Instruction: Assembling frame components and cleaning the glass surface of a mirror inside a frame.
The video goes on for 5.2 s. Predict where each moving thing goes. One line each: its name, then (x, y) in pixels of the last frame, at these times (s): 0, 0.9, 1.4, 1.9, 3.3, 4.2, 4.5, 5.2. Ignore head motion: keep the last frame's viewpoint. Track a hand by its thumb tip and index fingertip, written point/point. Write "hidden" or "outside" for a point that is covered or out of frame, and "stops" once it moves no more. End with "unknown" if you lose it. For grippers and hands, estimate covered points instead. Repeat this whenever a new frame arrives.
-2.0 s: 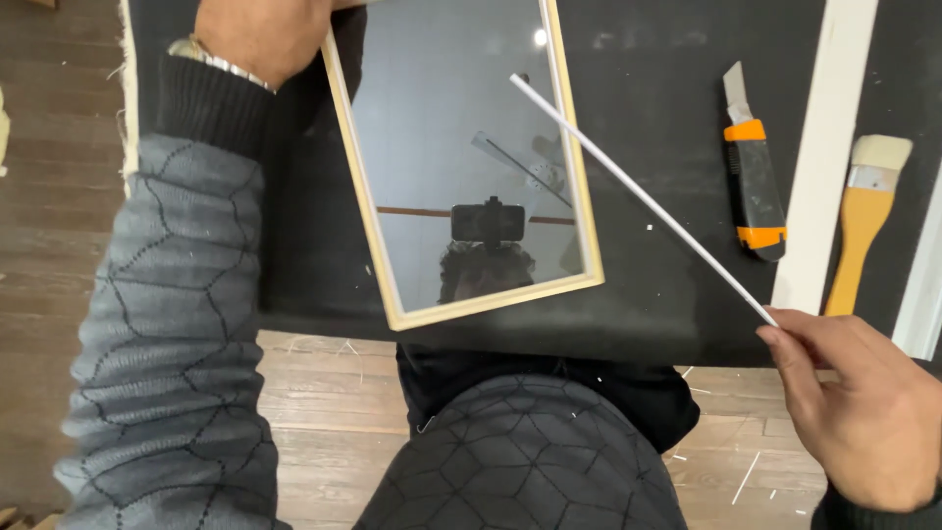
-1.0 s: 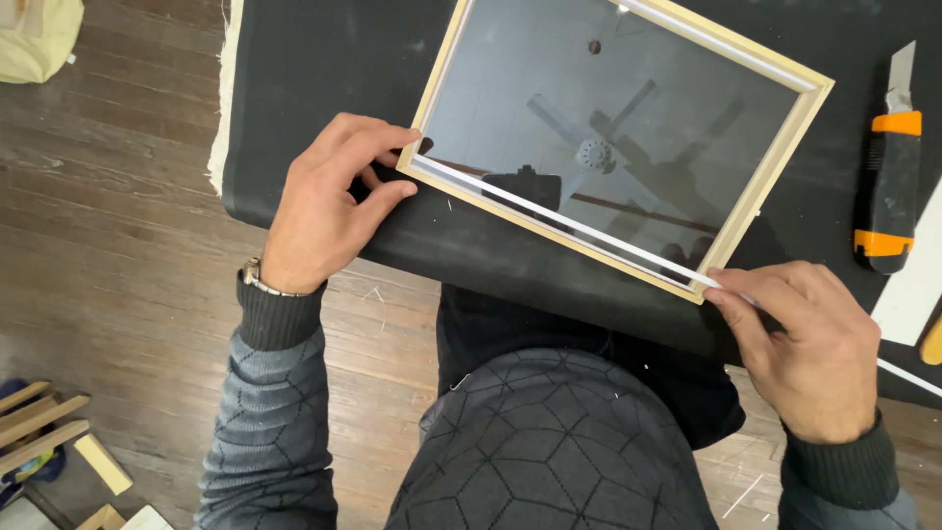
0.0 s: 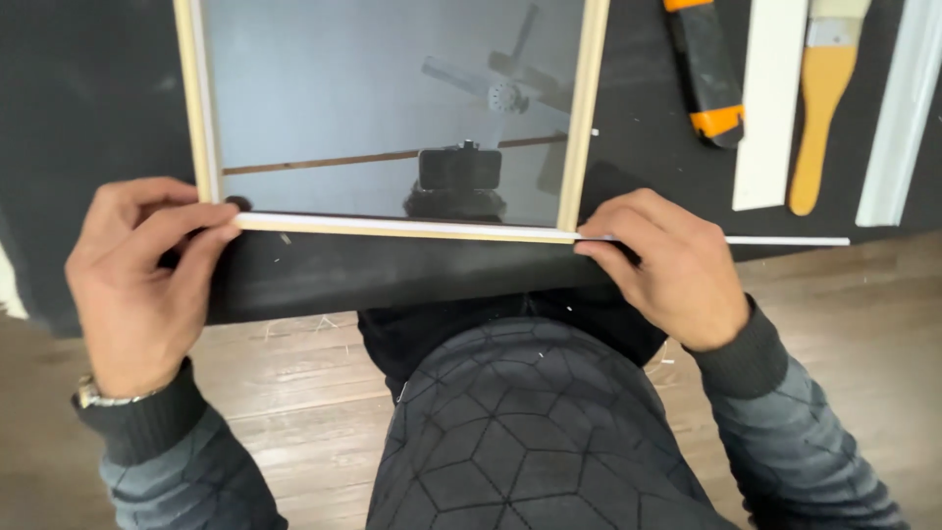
wooden frame with glass: (395, 96) (397, 212) stops
long thin white strip: (537, 233) (545, 230) (326, 177) (238, 198) outside outside outside outside
left hand: (232, 226)/(223, 209) (558, 241)/(558, 223) (250, 181)/(229, 173) (139, 206)/(137, 205) outside outside outside outside
right hand: (583, 248)/(592, 232) (589, 242)/(589, 226) (639, 218)/(648, 193) (555, 236)/(556, 211) (732, 149)/(763, 116) (772, 16)/outside (805, 26)/outside outside

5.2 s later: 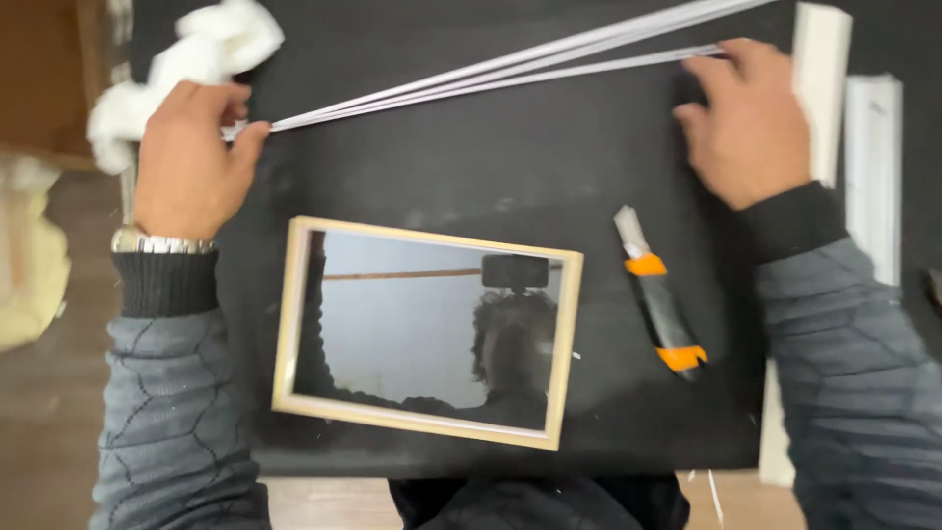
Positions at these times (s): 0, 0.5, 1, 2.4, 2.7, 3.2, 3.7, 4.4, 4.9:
long thin white strip: (478, 87) (494, 81) (494, 82) (444, 87) (464, 180) (448, 259) (491, 363) (516, 437) outside
pair of white strips: (508, 62) (506, 62) (481, 59) (515, 28) (515, 28) (515, 28) hidden hidden hidden
left hand: (266, 137)/(249, 105) (137, 236)/(128, 221) (236, 178)/(215, 146) (182, 155)/(187, 165) (194, 183)/(219, 176) (272, 346)/(235, 308) (265, 383)/(253, 374) (318, 442)/(314, 421) (369, 412)/(353, 412)
right hand: (682, 117)/(693, 76) (732, 22)/(728, 25) (812, 7)/outside (663, 47)/outside (353, 203)/(365, 156) (454, 301)/(500, 281) (562, 384)/(567, 365) (590, 452)/(586, 429) (797, 384)/(783, 381)

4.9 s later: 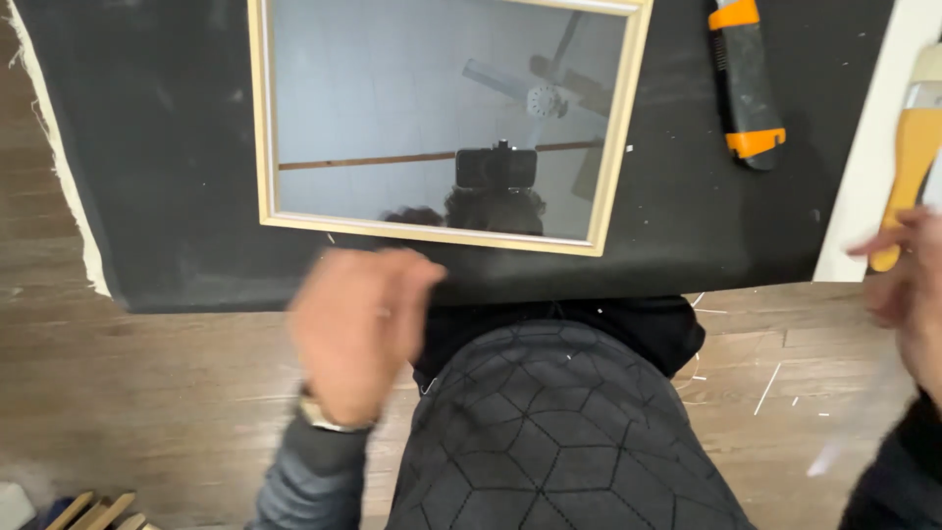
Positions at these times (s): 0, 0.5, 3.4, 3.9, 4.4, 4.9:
wooden frame with glass: (445, 118) (432, 118) (415, 105) stops
long thin white strip: (868, 412) (702, 134) (697, 223) (590, 221) (627, 204) (614, 211)
orange and black utility knife: (743, 71) (743, 71) (743, 71) (743, 71) (743, 71) (720, 193)
left hand: (417, 269)/(400, 268) (453, 310)/(397, 264) (387, 284)/(348, 233) (519, 261)/(512, 224) (530, 249)/(541, 221) (546, 246)/(533, 221)
right hand: (914, 234)/(887, 235) outside/(633, 23) (768, 198)/(778, 219) (626, 219)/(615, 201) (707, 155)/(764, 105) (725, 217)/(695, 232)

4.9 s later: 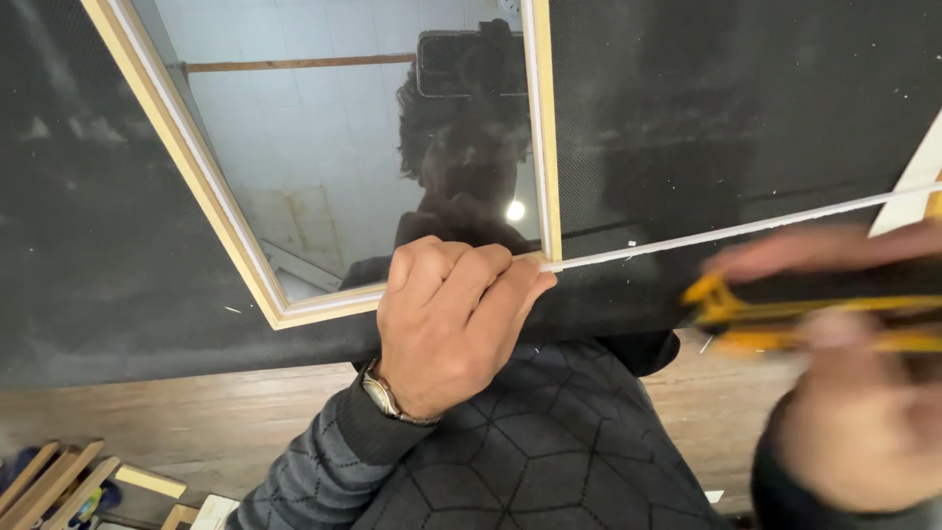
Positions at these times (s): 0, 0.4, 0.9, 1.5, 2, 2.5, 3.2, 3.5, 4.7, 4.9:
long thin white strip: (640, 249) (639, 251) (637, 245) (634, 247) (631, 247) (632, 247) (811, 211) stops
short white strip piece: hidden hidden hidden hidden hidden hidden (412, 291) (410, 292) (469, 390) (470, 391)
orange and black utility knife: (824, 306) (592, 355) (570, 348) (570, 351) (570, 351) (574, 355) (577, 360) (643, 362) (674, 441) (671, 448)
left hand: (547, 279)/(533, 257) (553, 280)/(535, 254) (553, 279)/(535, 254) (552, 279)/(534, 252) (551, 278)/(533, 249) (550, 279)/(531, 250) (548, 282)/(529, 259) (546, 288)/(534, 256) (281, 439)/(275, 438) (249, 510)/(224, 517)
right hand: (804, 297)/(743, 277) (564, 378)/(596, 326) (551, 378)/(579, 330) (553, 381)/(580, 334) (555, 384)/(581, 332) (559, 392)/(587, 345) (560, 398)/(599, 347) (612, 385)/(637, 349) (618, 384)/(618, 390) (616, 388)/(615, 394)

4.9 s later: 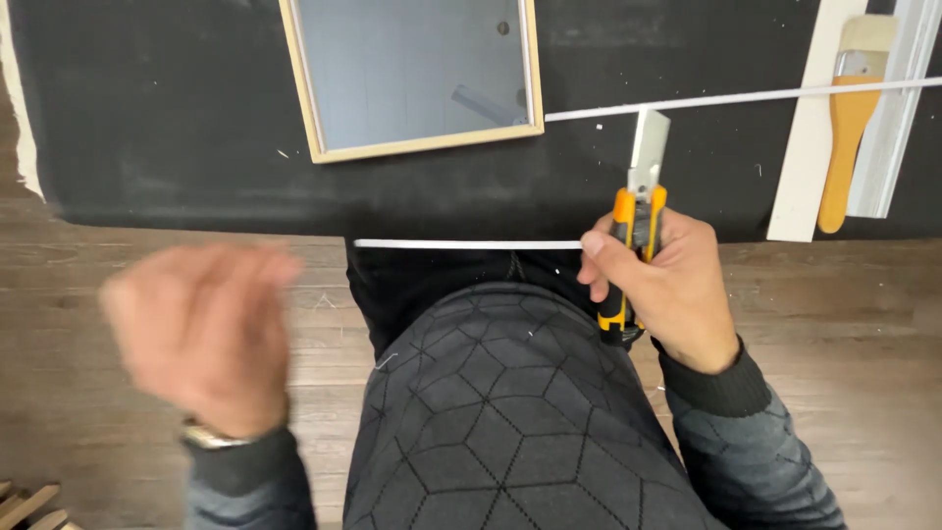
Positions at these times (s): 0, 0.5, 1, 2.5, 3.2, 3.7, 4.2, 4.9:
short white strip piece: (471, 244) (427, 268) (443, 244) (492, 260) (475, 262) (210, 206) (281, 233) (519, 270)
orange and black utility knife: (633, 238) (643, 238) (625, 283) (610, 319) (610, 309) (745, 364) (775, 396) (674, 299)
left hand: (286, 253)/(264, 257) (517, 270)/(527, 237) (549, 258)/(545, 243) (548, 277)/(555, 238) (552, 272)/(554, 231) (140, 181)/(162, 184) (252, 205)/(271, 215) (596, 288)/(612, 257)
right hand: (593, 239)/(594, 250) (659, 202)/(631, 162) (624, 244)/(599, 244) (573, 285)/(577, 286) (568, 261)/(564, 264) (731, 305)/(731, 307) (770, 341)/(761, 334) (624, 282)/(623, 275)

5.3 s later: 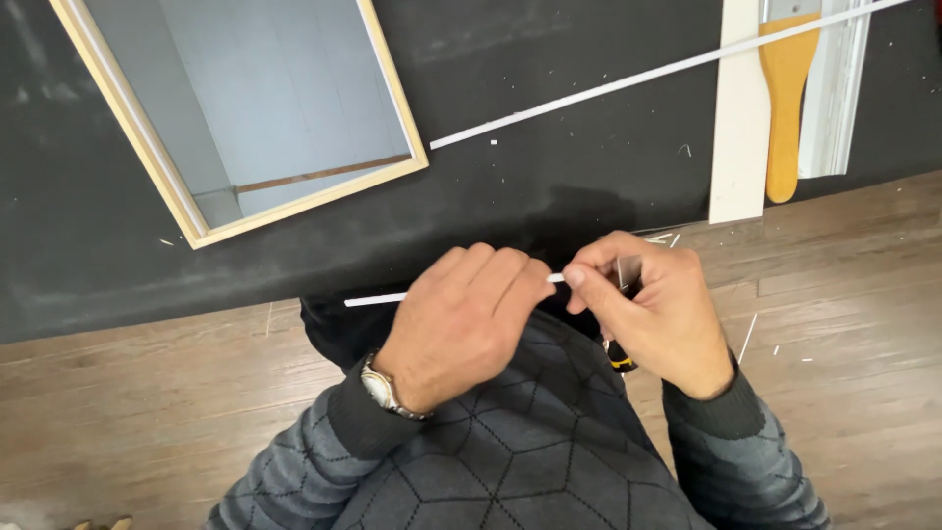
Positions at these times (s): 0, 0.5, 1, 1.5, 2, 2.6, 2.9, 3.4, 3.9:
short white strip piece: (459, 290) (489, 265) (474, 286) (563, 257) (487, 267) (452, 192) (380, 211) (356, 207) (344, 208)
orange and black utility knife: (623, 317) (654, 306) (633, 319) (691, 328) (667, 283) (615, 163) (518, 179) (524, 173) (508, 174)
left hand: (538, 299)/(541, 275) (402, 290)/(399, 271) (521, 297)/(520, 271) (575, 279)/(607, 236) (480, 286)/(482, 247) (233, 269)/(196, 257) (269, 261)/(222, 237) (272, 261)/(254, 237) (437, 220)/(421, 183)
right hand: (575, 273)/(574, 278) (611, 244)/(608, 257) (589, 263)/(588, 267) (677, 256)/(666, 272) (603, 256)/(607, 239) (558, 160)/(559, 148) (470, 174)/(462, 155) (474, 185)/(462, 149) (479, 190)/(455, 157)

